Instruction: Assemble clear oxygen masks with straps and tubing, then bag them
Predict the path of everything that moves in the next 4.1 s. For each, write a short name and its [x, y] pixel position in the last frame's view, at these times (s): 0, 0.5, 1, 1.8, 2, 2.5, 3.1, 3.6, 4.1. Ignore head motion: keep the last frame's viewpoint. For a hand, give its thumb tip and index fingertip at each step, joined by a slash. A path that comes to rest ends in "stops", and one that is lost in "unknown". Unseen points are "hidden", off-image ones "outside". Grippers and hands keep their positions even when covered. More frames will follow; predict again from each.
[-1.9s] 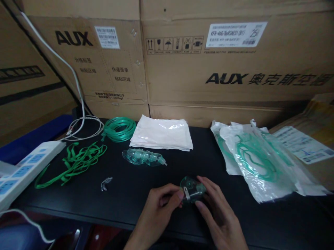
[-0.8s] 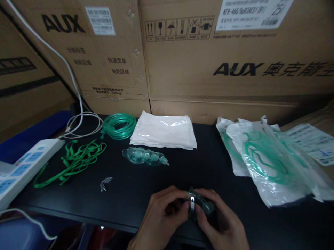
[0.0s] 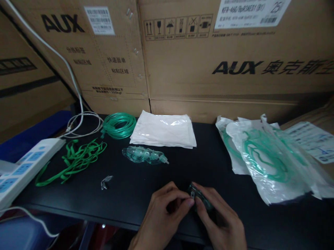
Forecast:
clear green oxygen mask: [200, 197] [200, 199] [199, 197] [198, 196] [201, 195] [200, 196] [200, 204] [204, 207] [206, 212]
metal nose clip: [193, 196] [192, 196] [192, 195] [192, 195] [193, 196] [190, 192] [193, 201] [195, 203] [196, 210]
left hand: [191, 200]/[194, 205] [192, 201]/[195, 208] [190, 199]/[192, 206] [190, 197]/[191, 208] [190, 198]/[191, 208] [188, 198]/[189, 204] [194, 211]/[198, 193] [192, 213]/[199, 193] [194, 217]/[202, 200]
right hand: [196, 200]/[190, 187] [196, 201]/[190, 190] [196, 200]/[191, 188] [196, 202]/[193, 188] [197, 200]/[195, 186] [198, 200]/[195, 187] [202, 200]/[195, 189] [201, 217]/[198, 196] [202, 222]/[199, 203]

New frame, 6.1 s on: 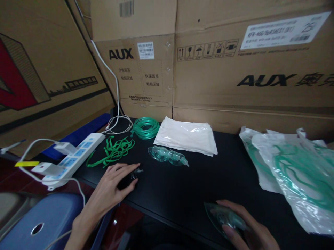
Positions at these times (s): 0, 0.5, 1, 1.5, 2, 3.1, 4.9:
clear green oxygen mask: hidden hidden [219, 211] [187, 158] [179, 159] [183, 159] [180, 160]
clear and white packaging bag: [297, 181] [297, 181] [297, 181] [297, 181] [297, 181] [297, 181] [293, 169]
coiled green tubing: [302, 179] [302, 179] [302, 179] [302, 179] [302, 179] [302, 179] [296, 168]
left hand: [136, 180]/[139, 164] [138, 171]/[141, 162] [141, 168]/[144, 159] [171, 157]/[177, 152] [170, 158]/[176, 151] [171, 158]/[173, 151] [293, 156]/[280, 147]

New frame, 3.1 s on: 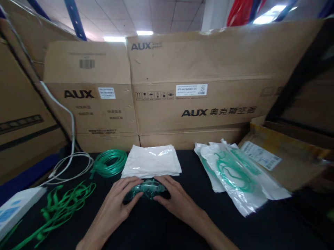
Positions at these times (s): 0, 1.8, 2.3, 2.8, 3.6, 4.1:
clear and white packaging bag: [235, 177] [225, 170] [205, 167] [194, 167] [191, 164] [194, 164]
coiled green tubing: [235, 175] [227, 169] [207, 166] [195, 171] [191, 170] [194, 169]
oxygen mask with green strap: hidden [217, 152] [198, 145] [195, 146] [193, 146] [195, 145]
left hand: [141, 192]/[143, 183] [222, 161]/[216, 155] [196, 159]/[192, 151] [183, 165]/[182, 155] [179, 166]/[179, 157] [180, 167]/[179, 157]

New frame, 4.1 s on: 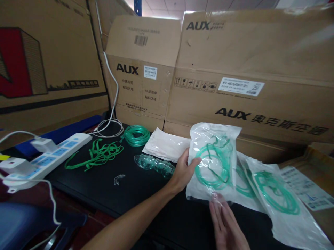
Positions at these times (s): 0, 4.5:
clear and white packaging bag: [213, 163] [178, 148]
coiled green tubing: [212, 167] [215, 231]
oxygen mask with green strap: [222, 145] [202, 184]
left hand: [200, 159]/[201, 151] [176, 143]/[174, 137]
right hand: [223, 209]/[218, 199] [229, 218]/[222, 222]

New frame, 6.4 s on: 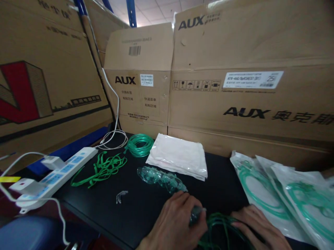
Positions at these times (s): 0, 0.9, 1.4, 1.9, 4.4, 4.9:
coiled green tubing: [223, 233] [244, 245] outside outside [136, 142] [138, 145]
oxygen mask with green strap: [195, 215] [179, 238] [176, 242] [167, 233] stops
left hand: [201, 214]/[203, 214] outside/[199, 237] [180, 246]/[201, 240] [224, 237]/[227, 243] [134, 138]/[131, 134] [133, 139]/[131, 135]

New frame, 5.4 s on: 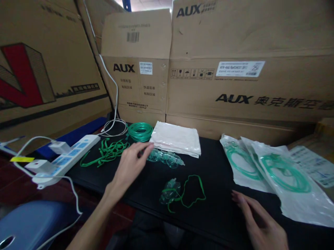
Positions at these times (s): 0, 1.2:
oxygen mask with green strap: [170, 192] [190, 192]
left hand: [151, 145]/[152, 144] [181, 196]/[190, 180]
right hand: [239, 200]/[234, 196] [190, 199]/[193, 181]

